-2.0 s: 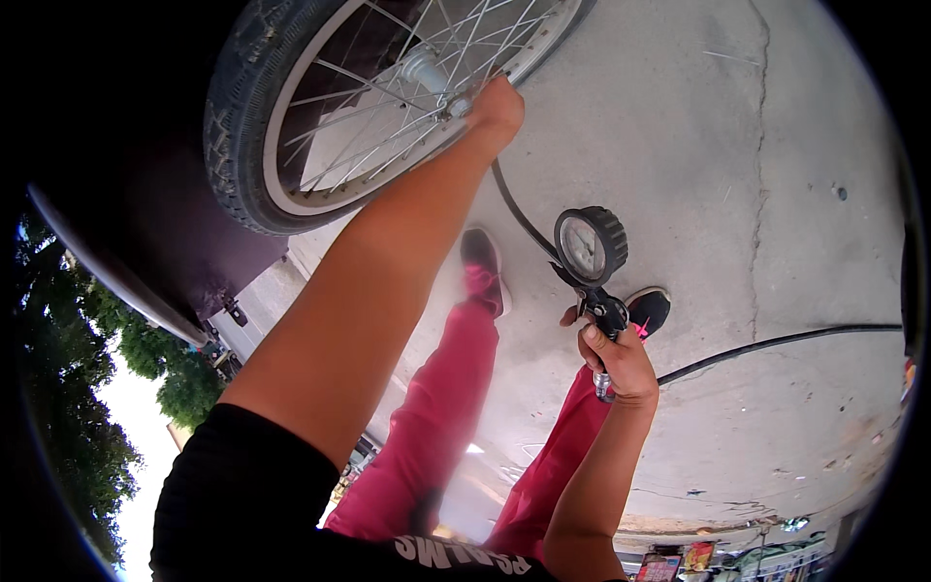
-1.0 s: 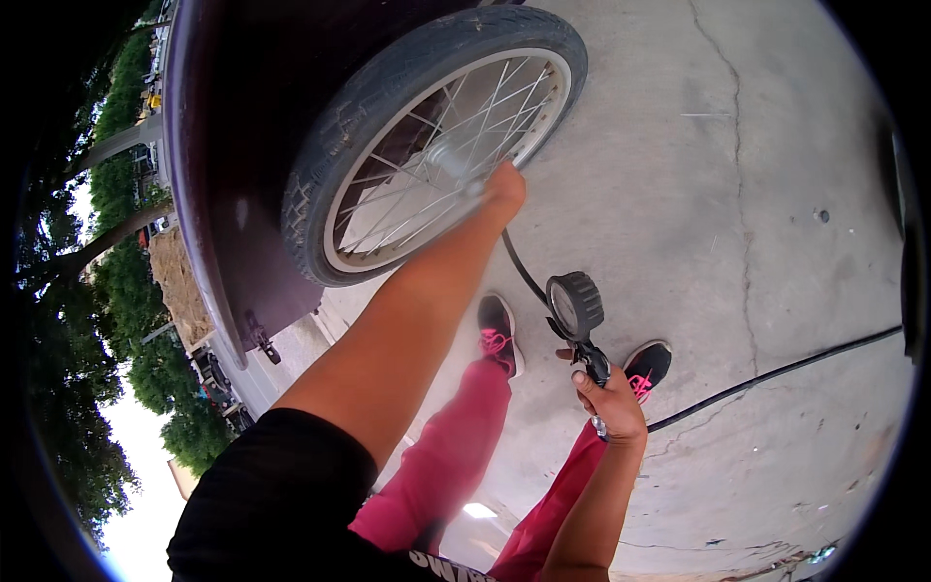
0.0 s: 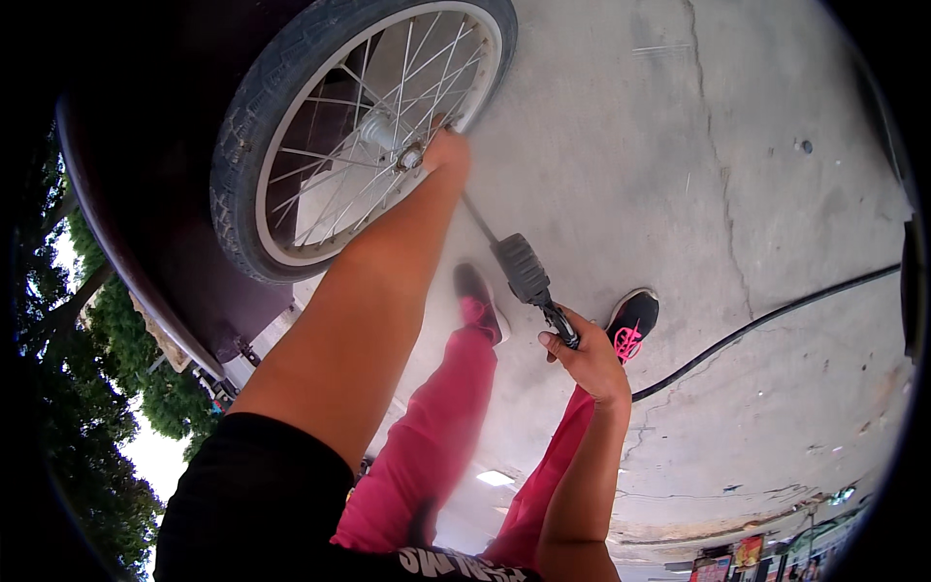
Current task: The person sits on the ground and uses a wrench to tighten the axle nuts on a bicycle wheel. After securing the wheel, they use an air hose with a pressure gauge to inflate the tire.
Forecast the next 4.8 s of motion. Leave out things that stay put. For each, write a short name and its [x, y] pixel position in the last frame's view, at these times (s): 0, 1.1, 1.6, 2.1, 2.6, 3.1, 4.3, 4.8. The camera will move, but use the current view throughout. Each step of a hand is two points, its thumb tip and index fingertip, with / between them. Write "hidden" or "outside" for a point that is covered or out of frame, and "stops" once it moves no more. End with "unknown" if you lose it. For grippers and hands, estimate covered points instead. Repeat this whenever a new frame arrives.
air hose with pressure gauge inflator: [522, 269] [619, 230] [611, 229] stops
small black valve cap: hidden hidden hidden hidden [473, 299] [454, 123] [457, 114] [457, 113]
left hand: [452, 136]/[446, 121] [455, 228]/[453, 240] [395, 173]/[391, 173] [472, 271]/[480, 268] [470, 311]/[488, 303] [523, 381]/[537, 381] stops
right hand: [543, 338]/[546, 308] [621, 286]/[627, 289] [641, 290]/[643, 282] [506, 275]/[505, 267] [478, 287]/[478, 286] [467, 119]/[471, 121] [460, 110]/[455, 109] [463, 108]/[457, 110]

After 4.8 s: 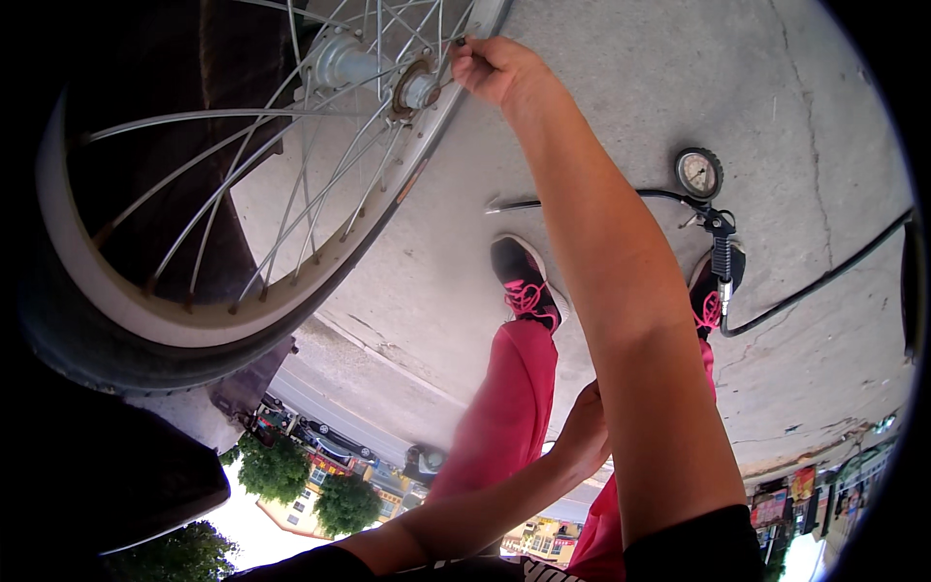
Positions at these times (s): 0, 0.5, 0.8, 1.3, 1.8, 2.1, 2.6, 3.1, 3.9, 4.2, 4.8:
air hose with pressure gauge inflator: [697, 173] [697, 173] [697, 173] [697, 173] [697, 173] [697, 173] [697, 173] [697, 173] [702, 209] [751, 417] hidden
left hand: [632, 394]/[638, 385] [636, 391]/[645, 382] [636, 389]/[647, 380] [639, 389]/[647, 377] [639, 387]/[648, 374] [628, 378]/[643, 375] [634, 375]/[647, 368] [625, 364]/[626, 337] [634, 371]/[639, 347] [559, 382]/[581, 371] outside
right hand: [467, 35]/[460, 38] [467, 36]/[456, 40] [467, 39]/[457, 45] [467, 37]/[457, 38] [470, 49]/[461, 46] [471, 47]/[460, 44] [470, 41]/[457, 44] [523, 122]/[531, 117] [648, 239]/[645, 229] [668, 400]/[660, 383] outside

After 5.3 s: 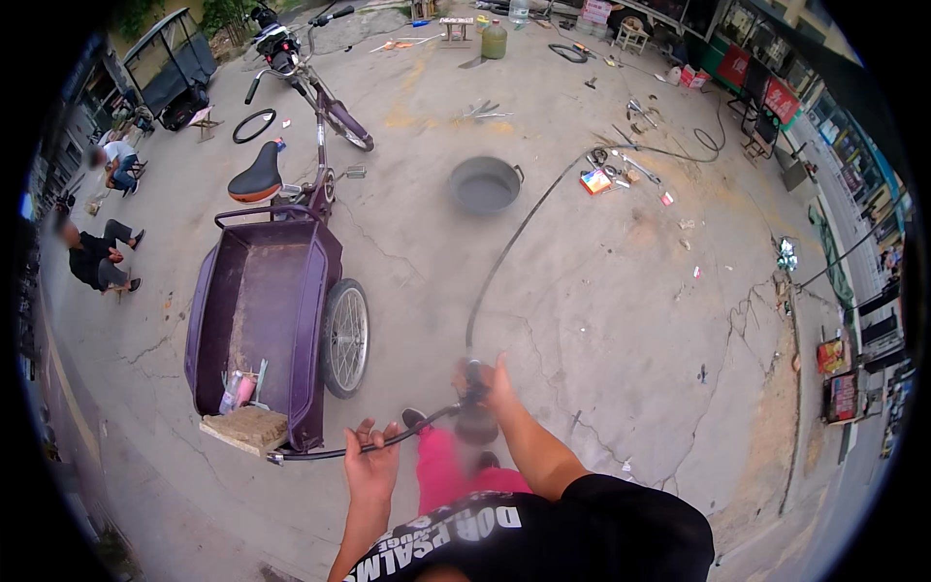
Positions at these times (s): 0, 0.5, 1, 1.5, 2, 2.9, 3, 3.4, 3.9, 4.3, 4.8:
air hose with pressure gauge inflator: [476, 423] [544, 396] [498, 431] [394, 552] outside [127, 555] [105, 536] [84, 492] [80, 430] [77, 375] [90, 321]
left hand: [343, 428]/[368, 421] [422, 399]/[440, 396] [391, 355]/[414, 360] [271, 529]/[291, 521] outside outside outside [116, 549]/[114, 544] [68, 433]/[70, 429] [68, 370]/[69, 370] [81, 293]/[81, 292]
right hand: [500, 355]/[473, 362] [537, 317]/[537, 322] [558, 350]/[549, 353] [494, 405]/[485, 412] [484, 405]/[481, 422] [137, 485]/[134, 492] [122, 469]/[121, 476] [111, 423]/[124, 427] [164, 365]/[166, 374] [158, 366]/[160, 360] [148, 351]/[145, 332]

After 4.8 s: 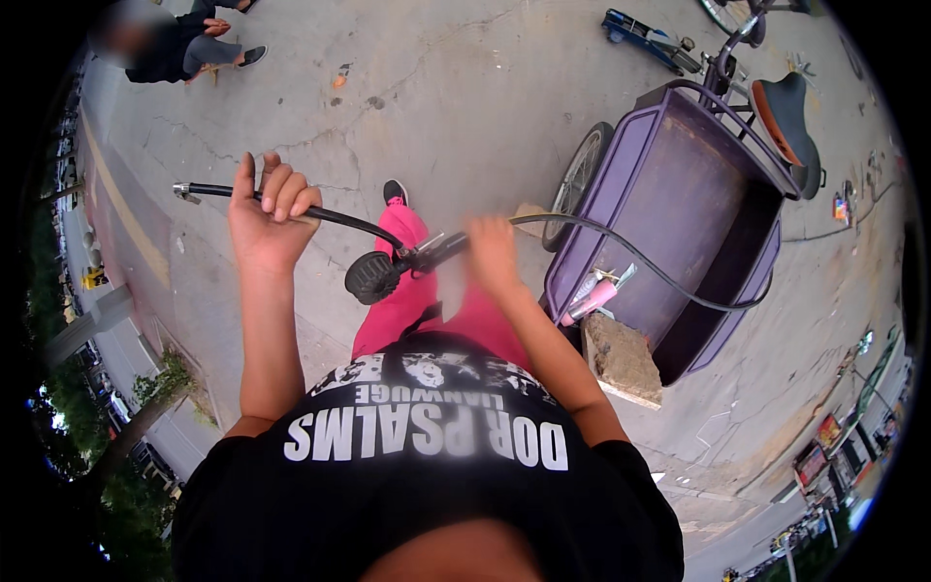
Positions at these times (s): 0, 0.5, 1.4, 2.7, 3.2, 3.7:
air hose with pressure gauge inflator: [372, 276] [426, 205] [465, 199] [461, 209] stops
left hand: [246, 156]/[263, 160] [403, 101]/[411, 105] [475, 193]/[477, 197] [477, 205]/[478, 206] stops
right hand: [469, 251]/[466, 215] [471, 272]/[476, 249] [457, 107]/[467, 111] [557, 224]/[562, 226] [555, 219]/[559, 221] [556, 216]/[560, 219]

